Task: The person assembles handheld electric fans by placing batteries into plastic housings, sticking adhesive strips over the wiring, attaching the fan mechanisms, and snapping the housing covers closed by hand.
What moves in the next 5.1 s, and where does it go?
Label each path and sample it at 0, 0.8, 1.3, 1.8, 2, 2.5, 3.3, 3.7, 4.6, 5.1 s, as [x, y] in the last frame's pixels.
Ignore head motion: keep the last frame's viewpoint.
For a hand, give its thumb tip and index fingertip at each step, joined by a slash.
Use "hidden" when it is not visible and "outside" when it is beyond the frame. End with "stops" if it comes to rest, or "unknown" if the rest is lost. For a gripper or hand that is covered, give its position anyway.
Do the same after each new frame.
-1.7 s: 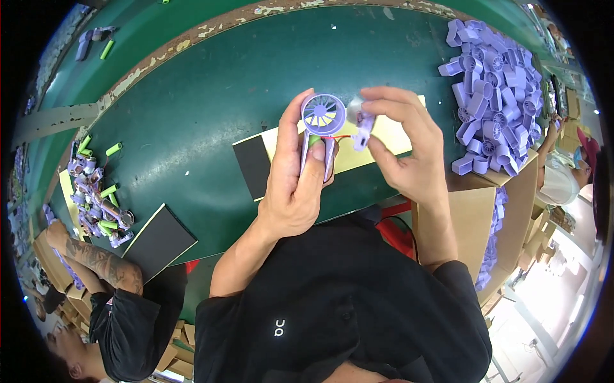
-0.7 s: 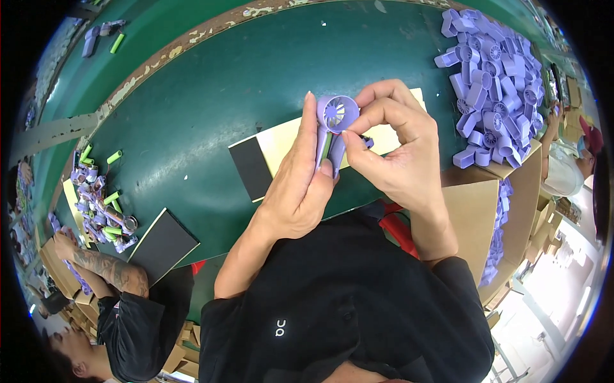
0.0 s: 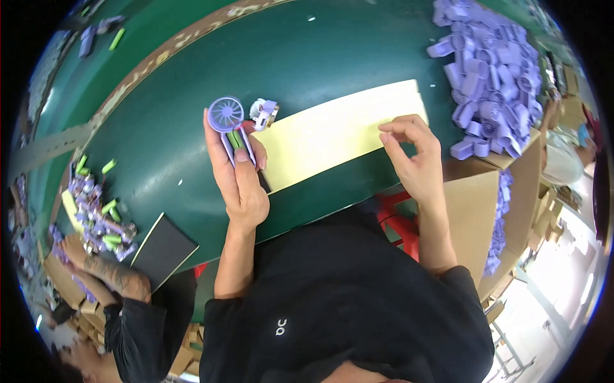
purple fan housing: [230, 127] [209, 148] [214, 146] [232, 147] [256, 141] [269, 133] [272, 119] [271, 122] [290, 145] [283, 132]
purple cover with fan mechanism: [264, 113] [233, 140] [232, 128] [257, 130] [284, 134] hidden hidden hidden [321, 148] [322, 136]
green battery: [235, 141] [215, 160] [219, 157] [236, 162] [258, 160] [273, 150] hidden hidden [287, 157] hidden
black adhesive strip: hidden hidden [247, 147] [281, 178] [278, 191] [281, 170] [280, 147] hidden hidden [288, 144]
left hand: [242, 147]/[214, 106] [221, 165]/[188, 136] [223, 163]/[189, 137] [238, 170]/[204, 129] [266, 171]/[219, 118] [278, 178]/[232, 107] [288, 159]/[248, 107] [285, 153]/[245, 111] [288, 159]/[271, 115] [278, 149]/[267, 108]
right hand: [383, 137]/[381, 130] [263, 156]/[258, 130] [261, 148]/[262, 137] [292, 177]/[297, 167] [295, 190]/[300, 179] [299, 160]/[308, 151] [292, 149]/[297, 148] [284, 143]/[287, 140] [330, 114]/[322, 124] [337, 110]/[314, 98]

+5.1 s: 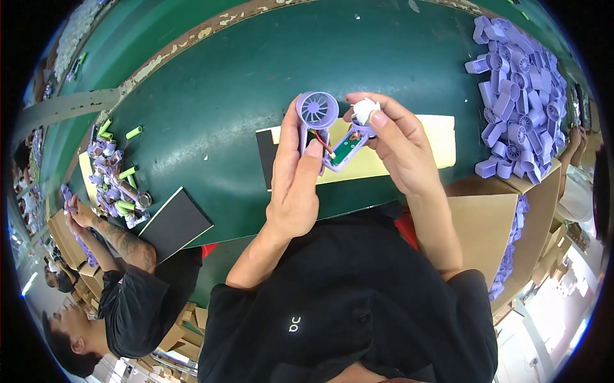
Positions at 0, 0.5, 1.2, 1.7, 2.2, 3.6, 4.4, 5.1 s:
purple fan housing: [316, 124] [322, 117] [320, 126] [327, 132] [334, 130] [328, 111] [263, 27] outside
purple cover with fan mechanism: [354, 134] [346, 122] [350, 122] [352, 129] [360, 124] [329, 113] [258, 10] hidden
left hand: [310, 140]/[301, 100] [316, 126]/[307, 92] [333, 146]/[311, 91] [339, 153]/[315, 93] [346, 152]/[325, 88] [334, 139]/[330, 114] [257, 21]/[263, 25] outside
right hand: [372, 110]/[350, 96] [341, 137]/[354, 95] [345, 132]/[355, 104] [345, 134]/[353, 109] [354, 131]/[356, 101] [403, 98]/[382, 108] [388, 113]/[378, 121] [367, 123]/[370, 129]

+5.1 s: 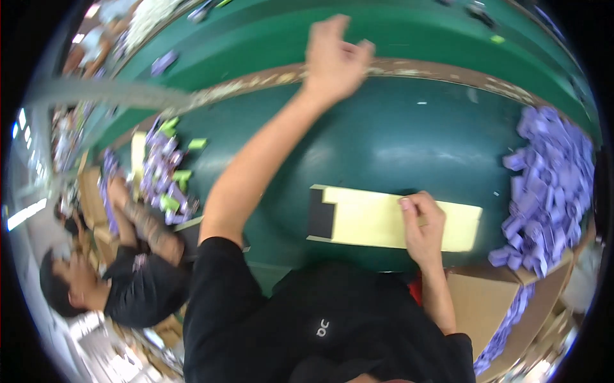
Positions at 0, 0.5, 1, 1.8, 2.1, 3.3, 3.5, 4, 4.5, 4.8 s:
purple fan housing: [349, 10] outside outside outside outside outside hidden hidden hidden hidden
purple fan housing: hidden hidden hidden hidden hidden [476, 114] [361, 135] [313, 176] [352, 178] [375, 193]
purple cover with fan mechanism: hidden hidden hidden [320, 173] [313, 181] [379, 187] [392, 190] [409, 182] [434, 206] [426, 215]
green battery: hidden hidden hidden [332, 210] [332, 210] [332, 210] [347, 194] [366, 181] [385, 213] [371, 225]
left hand: [365, 47]/[342, 22] [187, 161]/[182, 146] [177, 157]/[177, 147] [291, 207]/[308, 197] [276, 207]/[291, 187] [464, 128]/[466, 101] [382, 156]/[377, 120] [299, 176]/[326, 163] [323, 167]/[366, 171] [344, 176]/[388, 179]
right hand: [404, 201]/[406, 206] [395, 205]/[398, 213] [382, 210]/[387, 219] [370, 208]/[375, 206] [341, 181]/[328, 163] [384, 207]/[392, 180] [394, 207]/[402, 183] [413, 202]/[419, 179] [450, 208]/[446, 193] [444, 201]/[435, 199]

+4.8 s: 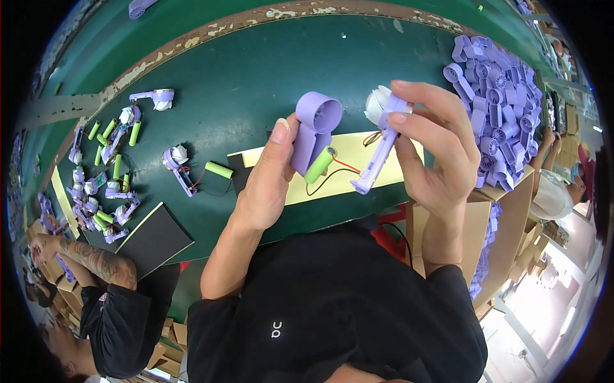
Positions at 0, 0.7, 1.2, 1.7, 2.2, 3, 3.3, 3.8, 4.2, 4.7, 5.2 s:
purple fan housing: [315, 129] [327, 142] [324, 139] [321, 137] [328, 143] [331, 148] [332, 146] [228, 137] [218, 147] [216, 141] [224, 140]
purple cover with fan mechanism: [383, 134] [376, 115] [371, 120] [372, 135] [357, 146] [361, 154] [365, 162] [256, 133] [246, 143] [246, 138] [249, 137]
green battery: [319, 165] [325, 160] [321, 150] [312, 147] [319, 150] [321, 159] [326, 159] [232, 148] [227, 158] [222, 150] [227, 148]
black adhesive strip: hidden hidden hidden hidden hidden hidden hidden [256, 174] [256, 174] [256, 176] [276, 189]
left hand: [274, 114]/[325, 115] [322, 154]/[337, 117] [317, 163]/[309, 98] [310, 157]/[304, 98] [321, 155]/[314, 102] [320, 173]/[316, 115] [323, 176]/[309, 108] [232, 156]/[202, 110] [223, 165]/[205, 126] [223, 157]/[200, 122] [229, 156]/[206, 122]
right hand: [397, 121]/[390, 112] [397, 112]/[387, 97] [390, 118]/[381, 103] [390, 131]/[387, 116] [358, 160]/[358, 129] [344, 157]/[347, 152] [343, 158]/[348, 149] [286, 172]/[286, 148] [281, 176]/[277, 153] [268, 182]/[266, 168] [286, 195]/[290, 186]

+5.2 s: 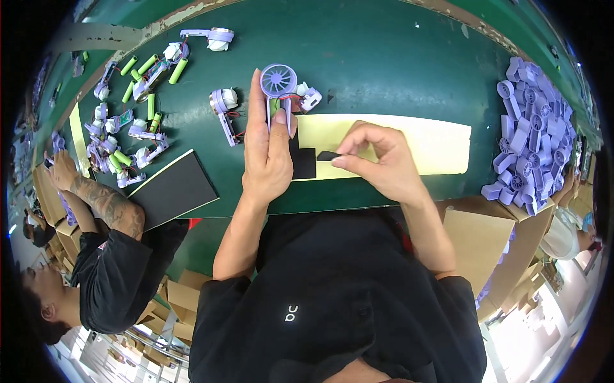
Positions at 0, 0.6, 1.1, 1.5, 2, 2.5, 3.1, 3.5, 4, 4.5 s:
purple fan housing: [279, 94] [343, 104] [344, 98] [341, 94] [339, 91] [335, 90] [363, 102] [360, 104] [354, 100] [356, 98]
purple cover with fan mechanism: [307, 98] hidden hidden hidden hidden hidden [385, 121] [382, 122] [376, 121] [376, 115]
green battery: [275, 106] [338, 118] [336, 127] [335, 134] hidden hidden [349, 136] hidden hidden hidden
black adhesive strip: [328, 156] [357, 138] [355, 132] [354, 124] [344, 124] [351, 123] [360, 121] [359, 117] [355, 111] [351, 106]
left hand: [282, 111]/[262, 72] [332, 139]/[317, 72] [334, 145]/[321, 72] [343, 140]/[318, 72] [343, 129]/[317, 70] [336, 122]/[312, 70] [363, 140]/[341, 73] [361, 123]/[354, 76] [356, 110]/[358, 83] [353, 107]/[357, 78]
right hand: [334, 165]/[342, 157] [376, 133]/[379, 124] [371, 126]/[371, 119] [372, 117]/[374, 119] [356, 119]/[357, 115] [342, 113]/[345, 111] [390, 89]/[389, 68] [392, 128]/[385, 76] [392, 128]/[384, 73] [393, 104]/[383, 72]

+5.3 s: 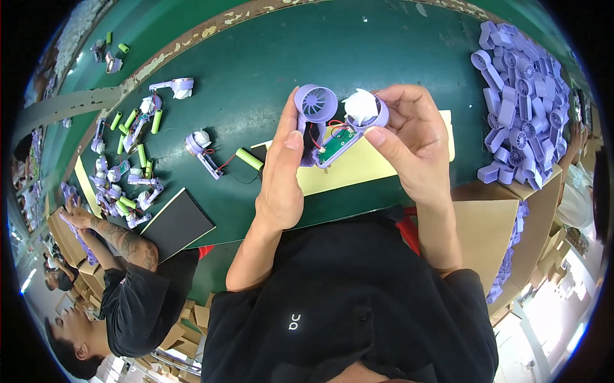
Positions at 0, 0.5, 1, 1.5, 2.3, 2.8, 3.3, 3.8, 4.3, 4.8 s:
purple fan housing: [313, 117] [312, 116] [319, 121] [326, 123] [362, 152] [363, 152] [362, 149] [329, 118] [320, 116] [314, 64]
purple cover with fan mechanism: [353, 124] [340, 120] [348, 120] [352, 120] [377, 161] [377, 160] [345, 135] [315, 112] [304, 111] [314, 59]
left hand: [294, 128]/[303, 92] [321, 129]/[304, 88] [329, 145]/[305, 90] [334, 146]/[311, 87] [357, 165]/[369, 151] [364, 168]/[369, 148] [369, 173]/[354, 132] [321, 139]/[347, 118] [304, 138]/[335, 112] [318, 79]/[330, 67]
right hand: [365, 130]/[378, 93] [342, 128]/[352, 98] [347, 125]/[357, 99] [348, 125]/[353, 98] [401, 87]/[363, 118] [404, 88]/[370, 112] [383, 80]/[368, 111] [438, 73]/[387, 71] [419, 89]/[382, 93] [408, 90]/[381, 98]

